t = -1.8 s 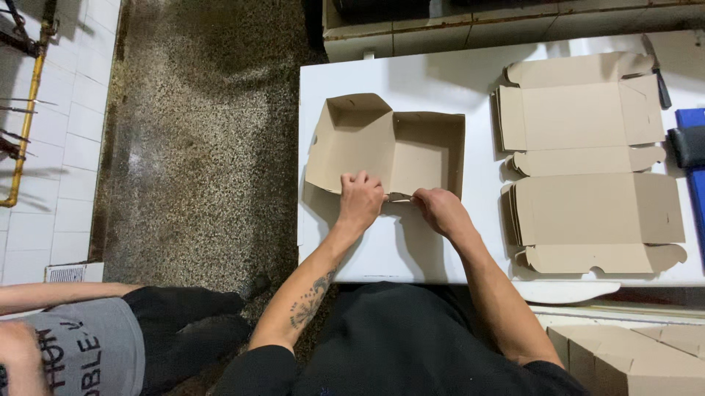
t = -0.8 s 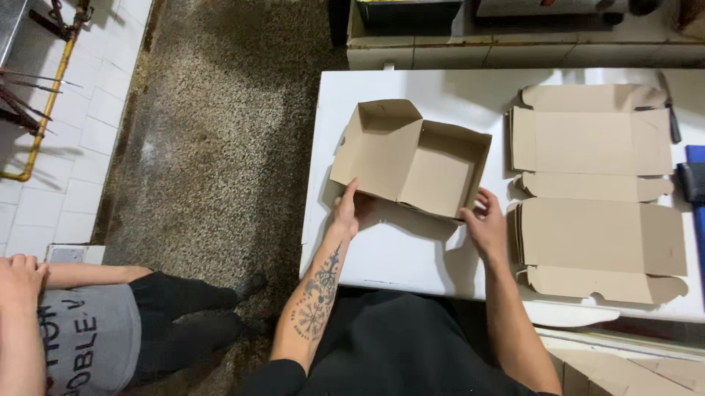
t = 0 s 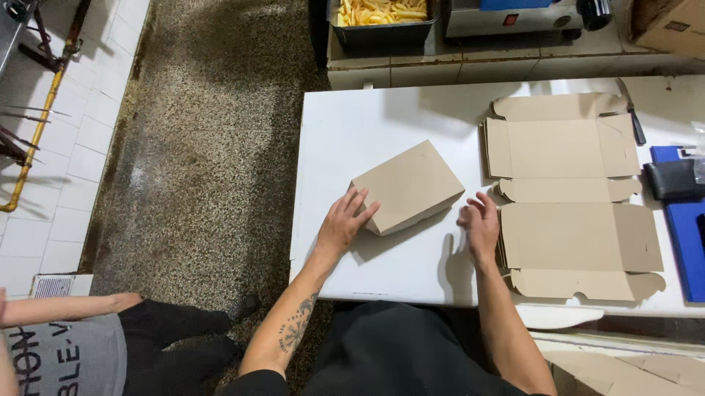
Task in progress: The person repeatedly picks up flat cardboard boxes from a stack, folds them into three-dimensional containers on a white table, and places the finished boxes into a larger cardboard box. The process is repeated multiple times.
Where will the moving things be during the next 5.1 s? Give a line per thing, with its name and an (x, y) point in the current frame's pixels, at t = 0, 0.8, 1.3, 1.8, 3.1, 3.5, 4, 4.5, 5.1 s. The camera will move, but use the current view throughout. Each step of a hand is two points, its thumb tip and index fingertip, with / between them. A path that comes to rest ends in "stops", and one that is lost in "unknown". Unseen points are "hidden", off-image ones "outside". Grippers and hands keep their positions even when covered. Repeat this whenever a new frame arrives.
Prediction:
brown cardboard clamshell box: (408, 187) (402, 198) (488, 276) outside outside stops
brown cardboard clamshell box: (569, 192) (569, 192) (569, 192) (569, 192) (569, 192) (569, 192) (569, 192) (569, 194) (540, 186)
left hand: (365, 219)/(379, 204) (359, 215)/(346, 190) (419, 248)/(432, 218) outside (393, 293)/(396, 286) (395, 292)/(395, 285) (408, 279)/(392, 284) (410, 274)/(392, 281) (403, 272)/(402, 267)
right hand: (469, 206)/(477, 195) (429, 229)/(446, 210) (476, 362)/(535, 347) outside outside (460, 326)/(466, 325) (496, 243)/(519, 241) (524, 235)/(522, 230) (513, 244)/(506, 235)

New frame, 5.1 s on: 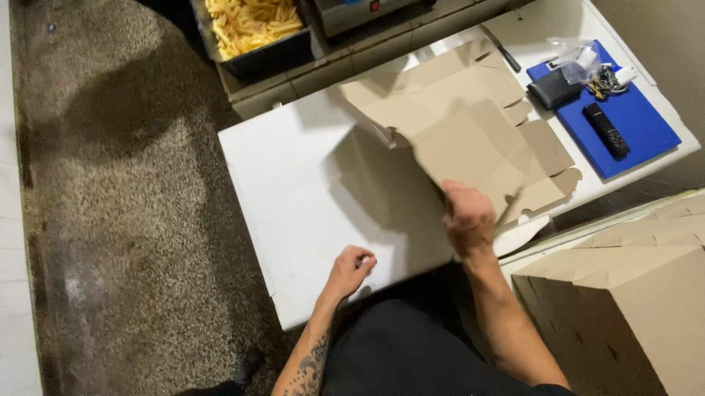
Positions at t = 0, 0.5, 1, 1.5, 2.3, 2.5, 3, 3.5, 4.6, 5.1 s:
brown cardboard clamshell box: (452, 137) (310, 207) (310, 204) (304, 205) (323, 220) (316, 214) (315, 197) (312, 188) (333, 186) (336, 183)
left hand: (375, 260)/(372, 256) (338, 256)/(337, 247) (338, 243)/(342, 235) (340, 247)/(342, 243) (361, 199)/(370, 188) (361, 198)/(371, 190) (375, 203)/(378, 194) (377, 215)/(366, 193) (339, 223)/(338, 228) (332, 218)/(333, 206)
right hand: (449, 194)/(441, 189) (374, 257)/(360, 239) (399, 229)/(397, 228) (392, 228)/(393, 225) (422, 197)/(421, 196) (403, 210)/(401, 208) (392, 219)/(395, 216) (386, 273)/(382, 263) (375, 227)/(371, 225) (393, 228)/(384, 222)

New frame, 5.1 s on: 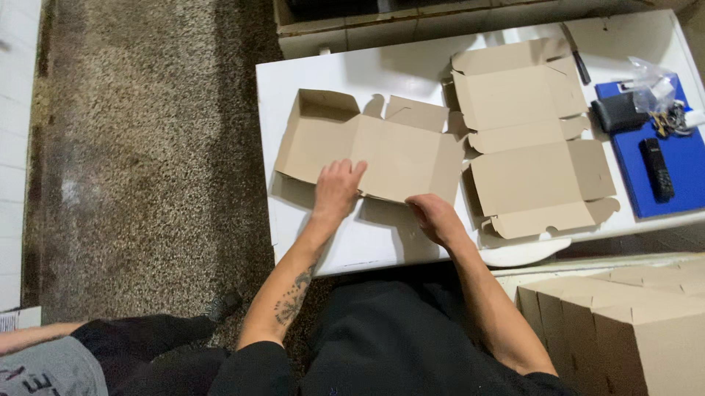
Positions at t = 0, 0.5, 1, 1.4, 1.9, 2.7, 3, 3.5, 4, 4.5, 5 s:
brown cardboard clamshell box: (369, 148) (367, 149) (376, 141) (381, 139) (382, 139) (367, 144) (365, 147) (361, 145) (360, 146) (356, 145) (356, 141)
left hand: (357, 182)/(362, 170) (334, 184)/(335, 186) (361, 179)/(357, 181) (368, 175)/(368, 177) (387, 185)/(388, 187) (375, 198)/(377, 192) (372, 204)/(377, 194) (376, 193)/(377, 193) (383, 195)/(386, 199) (364, 197)/(363, 201) (383, 211)/(377, 208)
right hand: (415, 208)/(408, 201) (420, 194)/(421, 194) (418, 189)/(420, 190) (417, 193)/(417, 191) (447, 236)/(433, 210) (411, 206)/(410, 206) (421, 204)/(418, 205) (412, 203)/(411, 204) (407, 206)/(406, 208) (421, 203)/(426, 199) (415, 200)/(411, 182)

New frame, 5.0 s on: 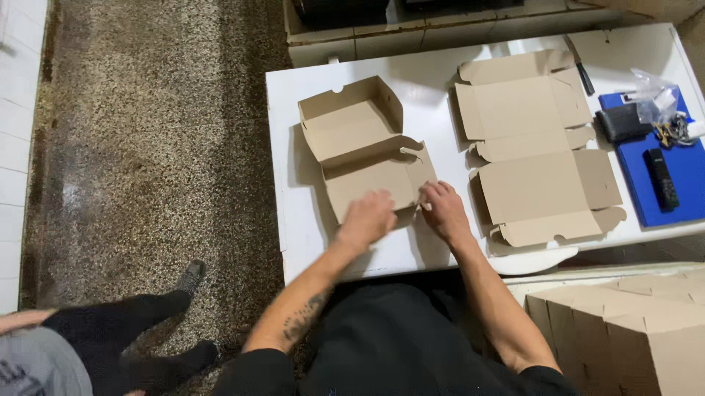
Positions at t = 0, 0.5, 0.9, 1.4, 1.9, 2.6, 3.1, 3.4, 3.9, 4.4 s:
brown cardboard clamshell box: (363, 148) (341, 149) (340, 149) (350, 158) (359, 157) (356, 155) (367, 152) (373, 153) (378, 152) (384, 147)
left hand: (391, 218)/(385, 215) (367, 246)/(364, 240) (344, 244)/(343, 246) (328, 241)/(329, 246) (327, 235)/(325, 240) (329, 231)/(327, 236) (322, 220)/(316, 224) (322, 212)/(318, 215) (343, 216)/(339, 197) (354, 202)/(354, 196)
right hand: (422, 207)/(418, 189) (398, 230)/(377, 211) (360, 219)/(362, 215) (386, 223)/(352, 206) (385, 220)/(377, 209) (384, 216)/(369, 209) (357, 198)/(355, 198) (359, 204)/(356, 203) (403, 207)/(389, 193) (410, 203)/(399, 196)

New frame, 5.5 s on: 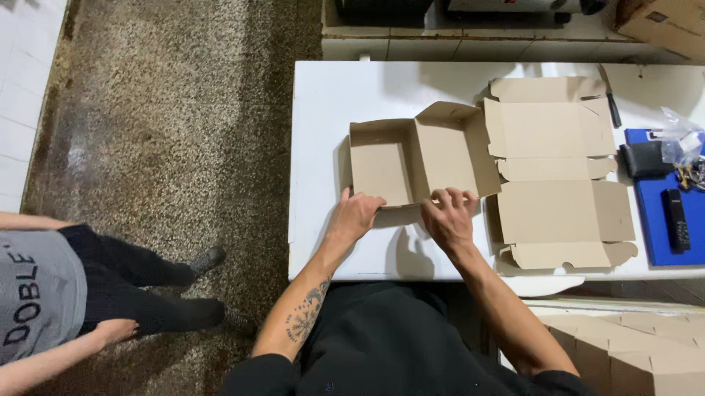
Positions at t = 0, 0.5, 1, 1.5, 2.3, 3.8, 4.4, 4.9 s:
brown cardboard clamshell box: (421, 154) (422, 154) (421, 153) (421, 155) (423, 169) (414, 207) (677, 354) outside
left hand: (373, 212)/(381, 207) (384, 212)/(387, 208) (391, 208)/(392, 204) (389, 222)/(392, 214) (388, 142)/(386, 118) (384, 226)/(366, 209) (614, 308)/(636, 276) outside
right hand: (428, 205)/(427, 208) (435, 204)/(434, 209) (431, 202)/(431, 206) (435, 208)/(439, 208) (464, 184)/(483, 143) (448, 237)/(450, 235) outside outside

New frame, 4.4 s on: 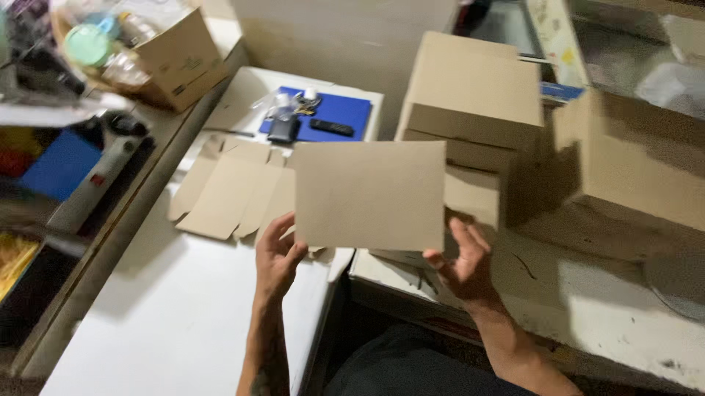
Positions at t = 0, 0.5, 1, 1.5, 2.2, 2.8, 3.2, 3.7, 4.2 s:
brown cardboard clamshell box: (370, 196) (445, 179) (434, 182) stops
flat brown cardboard box blank: (242, 192) (242, 192) (242, 192) (242, 192) (242, 192) (263, 191) (233, 221) (180, 370) (190, 377)
left hand: (307, 243)/(298, 213) (396, 202)/(386, 177) (385, 217)/(375, 187) (285, 316)/(277, 306) (260, 341)/(250, 339) (261, 336)/(252, 335) (261, 344)/(253, 343) (253, 363)/(232, 354) (240, 347)/(235, 344)
right hand: (426, 256)/(445, 224) (502, 230)/(516, 205) (501, 240)/(526, 217) (374, 296)/(371, 291) (271, 255)/(277, 237) (287, 239)/(283, 234) (246, 267)/(232, 267) (265, 331)/(250, 345) (290, 298)/(265, 294)

